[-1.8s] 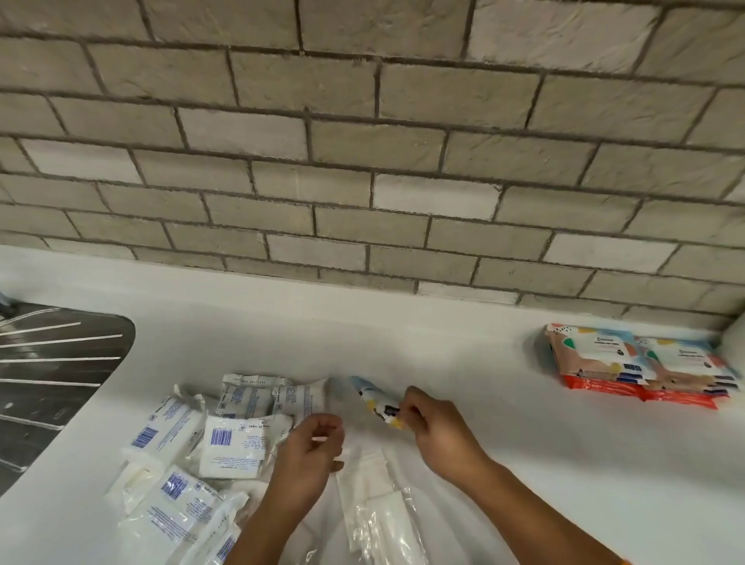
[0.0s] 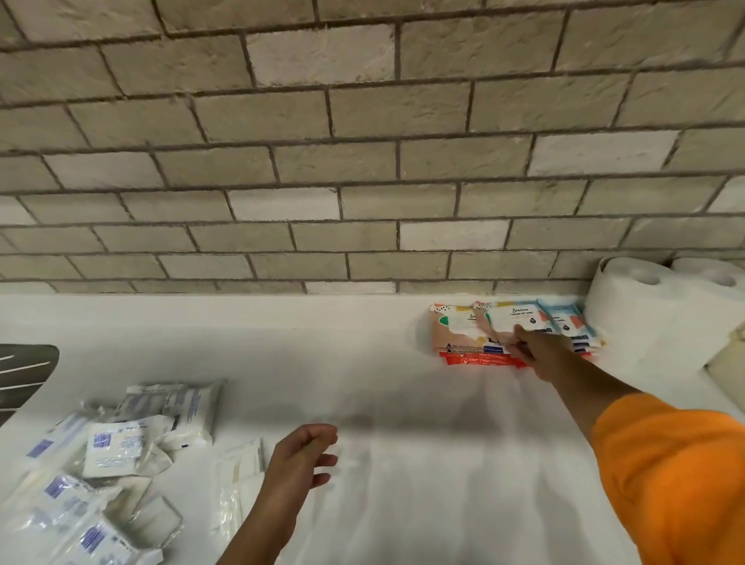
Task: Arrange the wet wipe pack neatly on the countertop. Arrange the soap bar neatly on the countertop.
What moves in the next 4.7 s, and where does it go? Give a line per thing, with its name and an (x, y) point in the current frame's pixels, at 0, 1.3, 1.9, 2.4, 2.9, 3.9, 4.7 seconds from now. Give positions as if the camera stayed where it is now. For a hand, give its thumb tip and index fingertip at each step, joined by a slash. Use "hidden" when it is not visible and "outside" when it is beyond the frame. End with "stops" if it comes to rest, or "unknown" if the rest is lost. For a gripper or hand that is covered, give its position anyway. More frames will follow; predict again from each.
white wrapped Dove soap bar: (99, 545) (99, 545) (102, 552) (104, 558) (113, 544) (268, 438) (321, 405)
white wrapped Dove soap bar: (56, 503) (56, 503) (56, 503) (59, 499) (84, 497) (132, 459) (170, 441)
left hand: (331, 438)/(339, 436) (241, 494)/(245, 498) (120, 501)/(124, 497) (77, 533)/(68, 516) (113, 503)/(62, 471) (95, 432)/(151, 426) (132, 430)/(201, 411)
right hand: (513, 330)/(521, 338) (306, 487)/(303, 490) (185, 505)/(182, 504) outside/(97, 507) outside/(117, 499) (248, 449)/(243, 425) (310, 424)/(314, 390)

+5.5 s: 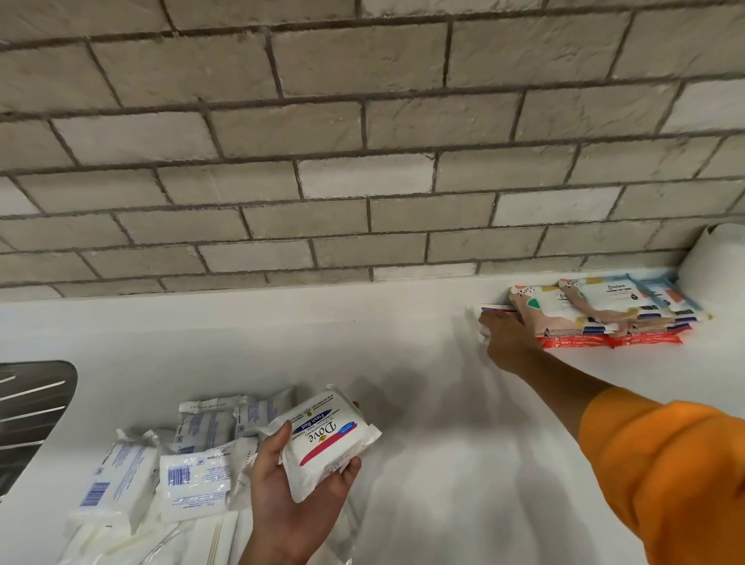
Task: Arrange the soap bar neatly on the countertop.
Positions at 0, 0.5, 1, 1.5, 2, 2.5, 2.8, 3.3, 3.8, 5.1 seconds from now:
white wrapped Dove soap bar: (322, 439) (368, 433) (432, 384) (443, 345) (444, 339) (439, 328) (437, 322) (438, 322) (437, 329) (437, 329)
white wrapped Dove soap bar: (198, 482) (198, 482) (198, 482) (198, 482) (198, 482) (198, 482) (198, 482) (198, 482) (198, 482) (221, 473)
left hand: (300, 421)/(332, 404) (368, 425)/(385, 420) (429, 404)/(418, 385) (454, 371)/(438, 339) (443, 365)/(433, 333) (440, 343)/(429, 324) (436, 336)/(431, 321) (442, 337)/(431, 315) (440, 386)/(438, 386) (189, 518)/(208, 443)
right hand: (498, 342)/(485, 321) (406, 419)/(401, 440) (464, 373)/(459, 356) (527, 334)/(525, 316) (533, 328)/(535, 308) (511, 351)/(504, 331) (507, 348)/(492, 326) (497, 358)/(492, 331) (472, 383)/(469, 366) (280, 470)/(252, 430)

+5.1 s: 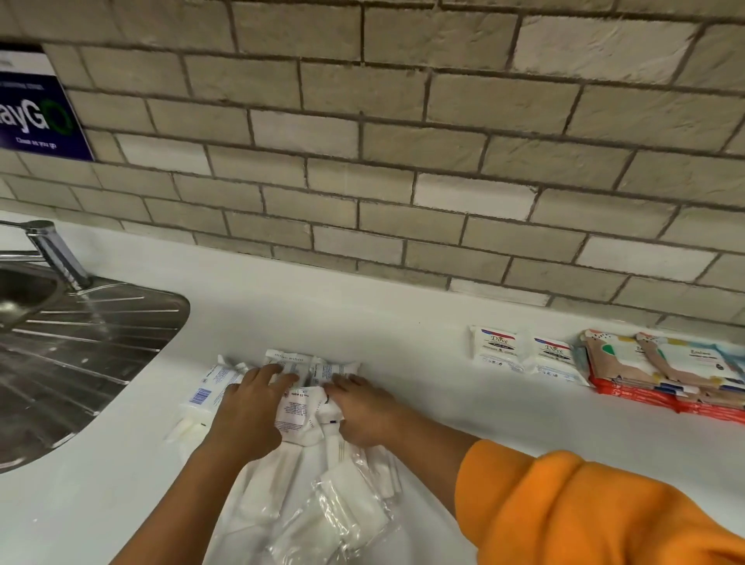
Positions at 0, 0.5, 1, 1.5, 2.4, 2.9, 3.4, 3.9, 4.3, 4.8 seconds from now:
white wrapped Dove soap bar: (296, 410) (298, 416) (301, 391) (351, 391) (467, 370) (507, 343) (514, 326) (524, 319) (524, 319) (511, 330)
white wrapped Dove soap bar: (336, 375) (337, 380) (352, 377) (429, 393) (534, 398) (561, 393) (569, 393) (543, 379) (543, 354) (551, 347)
left hand: (270, 435)/(293, 382) (277, 455)/(292, 403) (318, 415)/(303, 361) (339, 391)/(359, 368) (457, 390)/(444, 367) (485, 340)/(476, 329) (512, 342)/(489, 313) (517, 326)/(523, 336) (536, 348)/(541, 347) (505, 349)/(502, 329)
right hand: (345, 422)/(326, 384) (326, 420)/(317, 404) (346, 406)/(351, 383) (426, 411)/(441, 396) (545, 423)/(552, 402) (589, 386)/(589, 381) (582, 354)/(572, 343) (531, 366)/(546, 345) (538, 379)/(534, 325) (564, 366)/(549, 337)

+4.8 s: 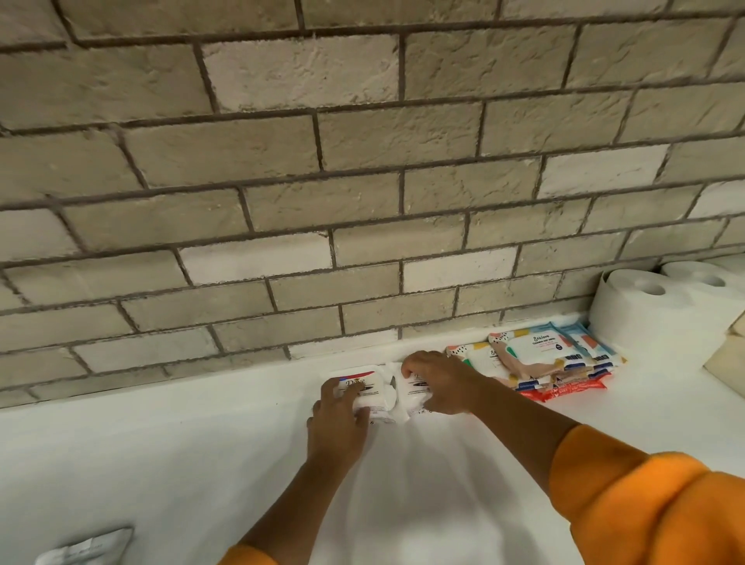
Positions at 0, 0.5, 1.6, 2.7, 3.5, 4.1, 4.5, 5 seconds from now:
white wrapped Dove soap bar: outside outside outside outside outside (257, 551) (281, 541) (299, 530)
white wrapped Dove soap bar: (87, 550) (87, 550) (87, 550) (87, 550) (87, 550) outside (108, 556) (168, 518)
left hand: (367, 409)/(360, 384) (374, 412)/(366, 384) (314, 492)/(315, 491) outside outside outside/(130, 560) outside outside/(172, 538)
right hand: (429, 406)/(407, 377) (428, 395)/(411, 366) (363, 487)/(362, 477) outside outside outside/(264, 563) outside/(284, 540) (303, 561)/(308, 511)

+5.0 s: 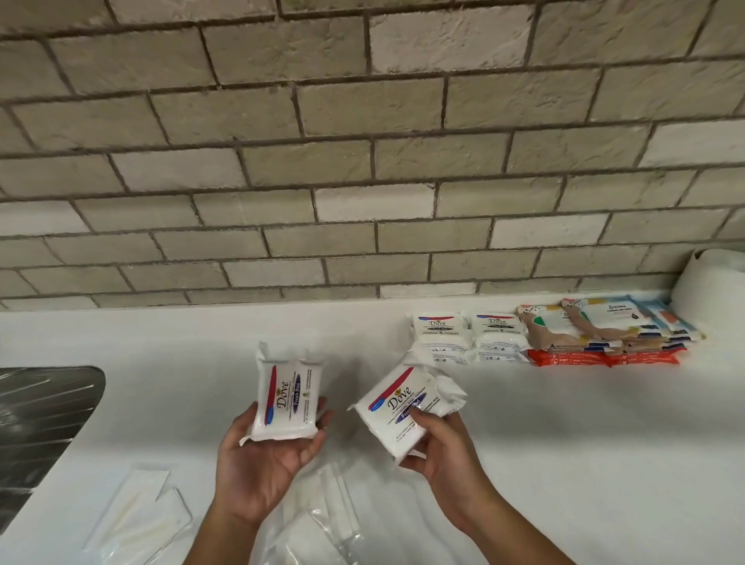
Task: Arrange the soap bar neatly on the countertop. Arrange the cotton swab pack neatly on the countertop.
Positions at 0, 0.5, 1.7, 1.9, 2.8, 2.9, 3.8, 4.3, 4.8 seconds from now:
white wrapped Dove soap bar: (405, 405) (471, 381) (501, 314) stops
white wrapped Dove soap bar: (286, 398) (378, 375) (440, 318) stops
clear cotton swab pack: (310, 543) (310, 543) (310, 543) (310, 543) (310, 543) (310, 543) (310, 543) outside (315, 560)
left hand: (263, 413)/(300, 405) (375, 385)/(386, 376) (437, 318)/(426, 325) (437, 316)/(423, 326) (433, 354)/(418, 347) (426, 370)/(422, 365) outside outside outside
right hand: (412, 421)/(408, 397) (470, 392)/(476, 381) (503, 327)/(506, 333) (504, 324)/(511, 332) (498, 377)/(495, 381) (494, 391)/(491, 394) (366, 534)/(364, 522) outside/(330, 533) outside/(340, 564)

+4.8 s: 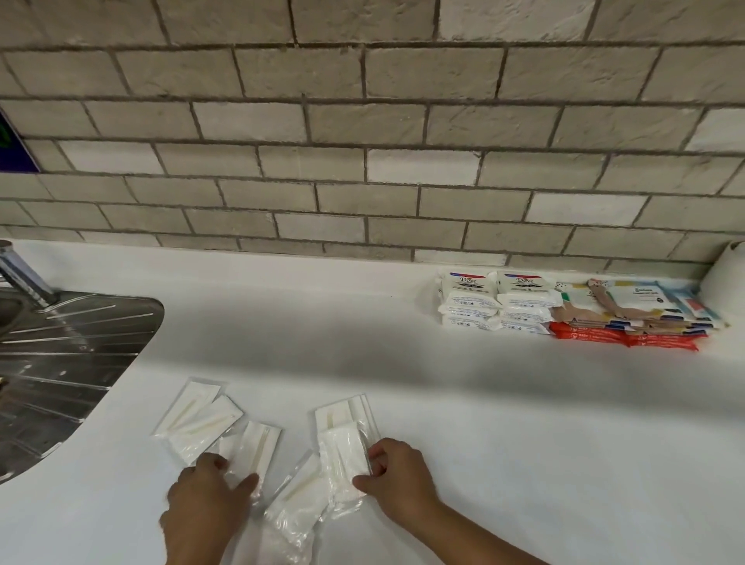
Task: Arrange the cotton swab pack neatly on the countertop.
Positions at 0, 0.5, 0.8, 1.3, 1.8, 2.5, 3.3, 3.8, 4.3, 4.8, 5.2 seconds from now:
clear cotton swab pack: (346, 463) (379, 430) (369, 426) (371, 428) (402, 419) (387, 417) (407, 351) (407, 317) (422, 304) (424, 302) (428, 302)
clear cotton swab pack: (255, 457) (270, 435) (334, 424) (365, 428) (398, 419) (384, 418) (404, 354) (405, 318) (420, 305) (423, 304) (426, 303)
clear cotton swab pack: (298, 502) (298, 502) (298, 502) (306, 491) (312, 483) (289, 459) (402, 348) (406, 310) (423, 296) stops
left hand: (258, 480)/(227, 473) (265, 457)/(262, 449) (325, 443)/(327, 444) (356, 445)/(353, 440) (323, 501)/(300, 461) (291, 455)/(280, 464) (388, 344)/(372, 326) (399, 333)/(396, 325) (418, 318)/(410, 322) (420, 329)/(414, 324) (425, 327)/(416, 323)
right hand: (353, 485)/(367, 468) (385, 453)/(393, 456) (379, 458)/(365, 437) (369, 447)/(369, 429) (401, 439)/(397, 422) (391, 434)/(388, 418) (404, 358)/(392, 350) (416, 335)/(416, 326) (430, 337)/(423, 330) (437, 334)/(432, 321) (443, 334)/(440, 322)

